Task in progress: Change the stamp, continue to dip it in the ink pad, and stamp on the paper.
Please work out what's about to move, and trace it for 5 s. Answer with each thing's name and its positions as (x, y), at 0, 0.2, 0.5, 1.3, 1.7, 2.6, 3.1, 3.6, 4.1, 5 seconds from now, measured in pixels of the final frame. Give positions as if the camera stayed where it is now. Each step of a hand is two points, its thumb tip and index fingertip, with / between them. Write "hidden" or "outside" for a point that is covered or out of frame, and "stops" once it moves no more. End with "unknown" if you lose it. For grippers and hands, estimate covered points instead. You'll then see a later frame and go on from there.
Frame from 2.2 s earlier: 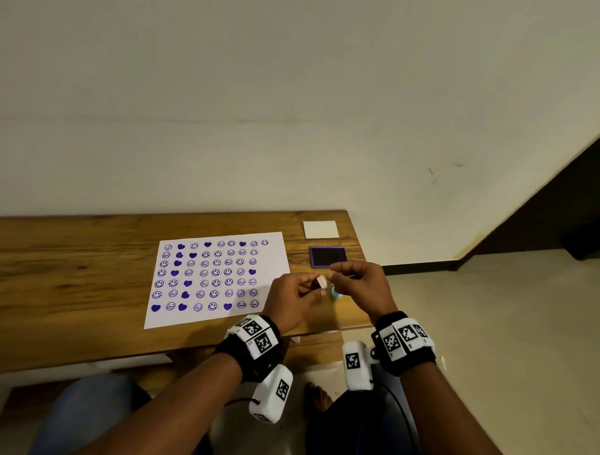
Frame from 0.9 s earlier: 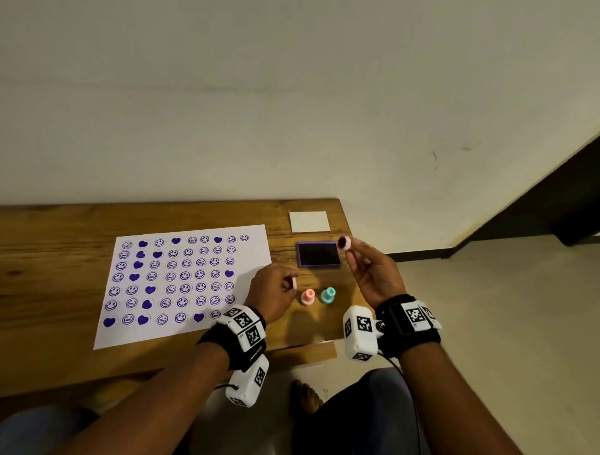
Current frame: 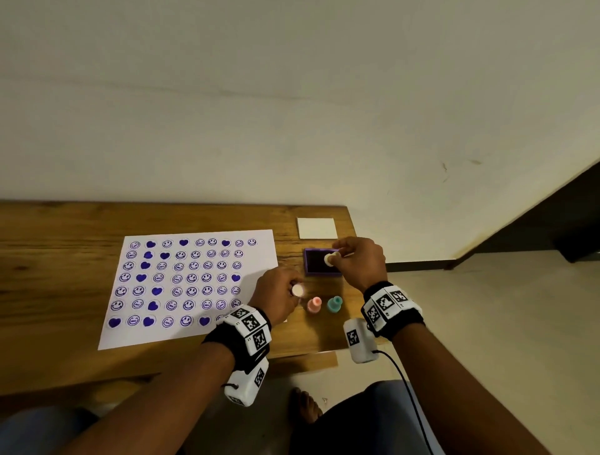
cream heart stamp: (332, 258) (329, 259) (324, 259) (326, 260) (284, 251) (246, 249) (246, 249) (289, 253) (320, 267) (322, 277)
left hand: (301, 298)/(305, 284) (301, 297)/(305, 281) (303, 303)/(304, 274) (291, 286)/(290, 266) (225, 297)/(220, 266) (226, 304)/(220, 275) (226, 305)/(221, 277) (226, 303)/(220, 271) (242, 290)/(238, 273) (302, 300)/(304, 284)
right hand: (328, 255)/(334, 247) (328, 254)/(334, 250) (320, 256)/(326, 255) (317, 257)/(325, 259) (279, 247)/(285, 256) (243, 245)/(255, 252) (239, 245)/(251, 249) (283, 251)/(289, 254) (315, 261)/(321, 263) (318, 272)/(325, 271)

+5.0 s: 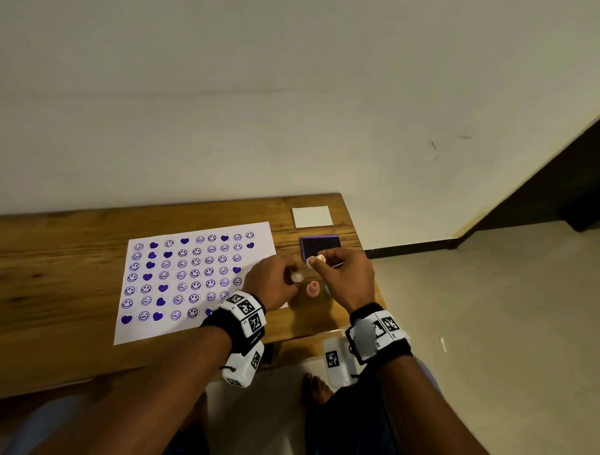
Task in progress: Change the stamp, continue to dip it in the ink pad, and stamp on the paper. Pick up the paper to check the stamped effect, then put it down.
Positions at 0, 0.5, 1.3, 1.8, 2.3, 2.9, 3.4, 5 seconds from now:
cream heart stamp: (316, 260) (307, 263) (303, 268) (297, 271) stops
paper sheet with purple prints: (199, 280) (199, 280) (199, 280) (199, 280) (199, 280) (191, 274) (200, 276) (192, 210)
left hand: (300, 284)/(301, 269) (303, 275)/(304, 258) (304, 285)/(303, 255) (232, 286)/(233, 273) (201, 296)/(198, 271) (190, 314)/(185, 284) (182, 300)/(182, 283) (106, 327)/(101, 289)
right hand: (312, 256)/(319, 255) (303, 259)/(307, 258) (298, 265)/(303, 267) (298, 269)/(302, 275) (249, 252)/(265, 246) (223, 250)/(236, 264) (258, 258)/(255, 257) (286, 223)/(282, 211)

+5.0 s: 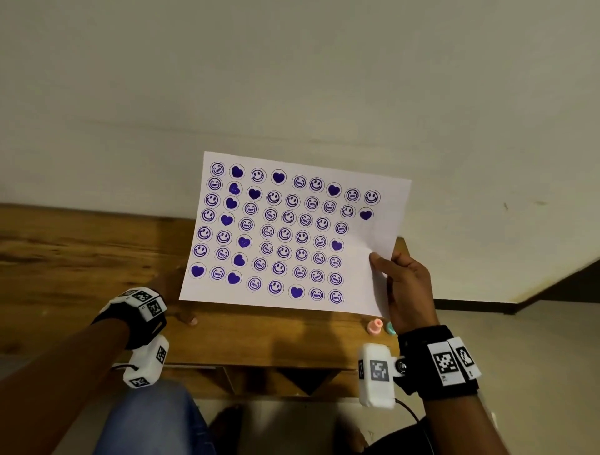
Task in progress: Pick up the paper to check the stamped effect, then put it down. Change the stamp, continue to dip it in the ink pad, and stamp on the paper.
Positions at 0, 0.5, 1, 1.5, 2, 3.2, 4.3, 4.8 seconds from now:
cream heart stamp: (363, 308) (363, 308) (363, 308) (363, 308) (364, 304) (410, 287) (387, 287) (386, 288)
round cream stamp cap: hidden hidden hidden hidden hidden (363, 293) (361, 307) (363, 307)
paper sheet with purple prints: (293, 235) (271, 289) stops
left hand: (189, 322)/(188, 288) (198, 328)/(194, 277) (195, 324)/(193, 273) (199, 318)/(195, 276) (309, 310)/(311, 292) (369, 301)/(369, 293) (368, 312)/(368, 298) (321, 296)/(319, 280)
right hand: (372, 259)/(370, 247) (334, 282)/(331, 272) (326, 281)/(342, 276) (372, 286)/(371, 286) (359, 301)/(362, 306) (412, 290)/(413, 292) (382, 285)/(388, 286) (379, 289)/(392, 280)

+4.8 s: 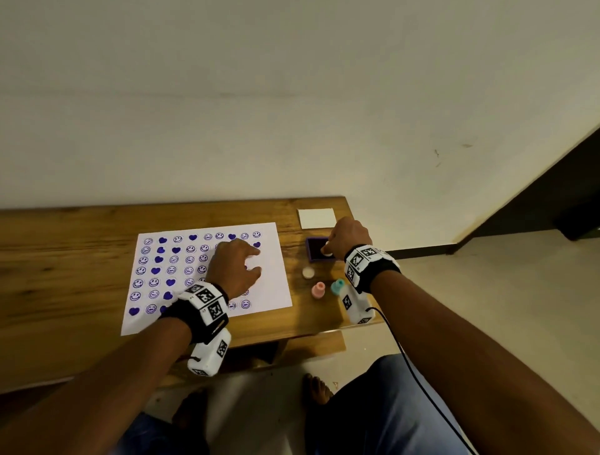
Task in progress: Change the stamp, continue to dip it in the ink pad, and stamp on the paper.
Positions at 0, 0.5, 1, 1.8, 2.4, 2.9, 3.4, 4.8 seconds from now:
cream heart stamp: (326, 250) (324, 249) (324, 250) (286, 214) (284, 235) (267, 254) (254, 253) (250, 252)
left hand: (261, 269)/(257, 252) (234, 278)/(226, 251) (235, 279)/(227, 255) (236, 280)/(225, 255) (238, 282)/(228, 257) stops
right hand: (320, 252)/(334, 240) (319, 251)/(334, 240) (318, 251)/(335, 242) (292, 216)/(287, 220) (283, 241)/(272, 235) (260, 253)/(270, 254) (250, 250)/(261, 256) (247, 248)/(257, 253)

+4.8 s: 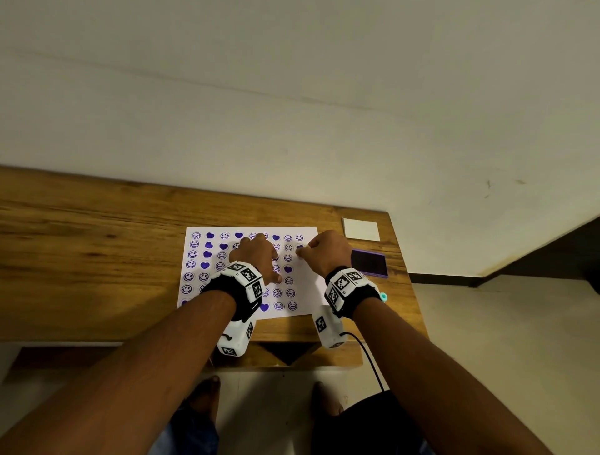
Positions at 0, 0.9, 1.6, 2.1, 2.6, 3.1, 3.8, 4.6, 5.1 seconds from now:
cream heart stamp: (302, 252) (360, 261) (340, 238) (302, 251) (299, 253) hidden hidden (363, 261) (376, 259)
left hand: (285, 281)/(277, 257) (285, 281)/(275, 257) (287, 283)/(276, 259) (286, 282)/(277, 260) (285, 282)/(276, 259) (285, 282)/(276, 259) (285, 282)/(276, 257) (282, 277)/(274, 253) (279, 269)/(275, 248)
right hand: (298, 248)/(306, 255) (358, 260)/(372, 260) (338, 238)/(330, 238) (297, 248)/(306, 259) (295, 251)/(302, 257) (293, 253)/(310, 250) (291, 253)/(312, 248) (368, 266)/(346, 253) (382, 259)/(378, 258)

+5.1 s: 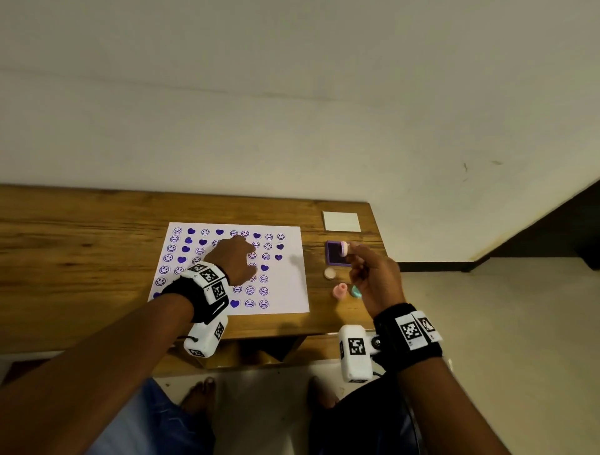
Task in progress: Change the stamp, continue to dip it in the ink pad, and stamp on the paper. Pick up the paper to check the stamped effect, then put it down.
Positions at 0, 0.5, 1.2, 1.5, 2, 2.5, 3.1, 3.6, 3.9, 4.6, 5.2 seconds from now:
cream heart stamp: (347, 249) (358, 257) (358, 261) (357, 260) (348, 261) (346, 262) (351, 260) (350, 266) (350, 271) stops
round cream stamp cap: (330, 273) (330, 273) (329, 273) (329, 273) (333, 266) (338, 262) (349, 260) hidden hidden hidden hidden
left hand: (256, 265)/(252, 245) (316, 275)/(317, 259) (330, 284)/(331, 269) (333, 282)/(331, 267) (335, 277)/(335, 258) (341, 273)/(340, 254) (351, 272)/(352, 248) (337, 278)/(337, 255) (272, 274)/(268, 254) (256, 295)/(248, 258) (254, 291)/(246, 256)
right hand: (353, 248)/(349, 248) (354, 254)/(358, 255) (358, 258)/(361, 258) (356, 257)/(359, 256) (348, 257)/(351, 257) (346, 258)/(347, 258) (356, 256)/(354, 257) (346, 261)/(353, 260) (349, 267)/(353, 275) (289, 252)/(305, 248) (288, 253)/(309, 234)

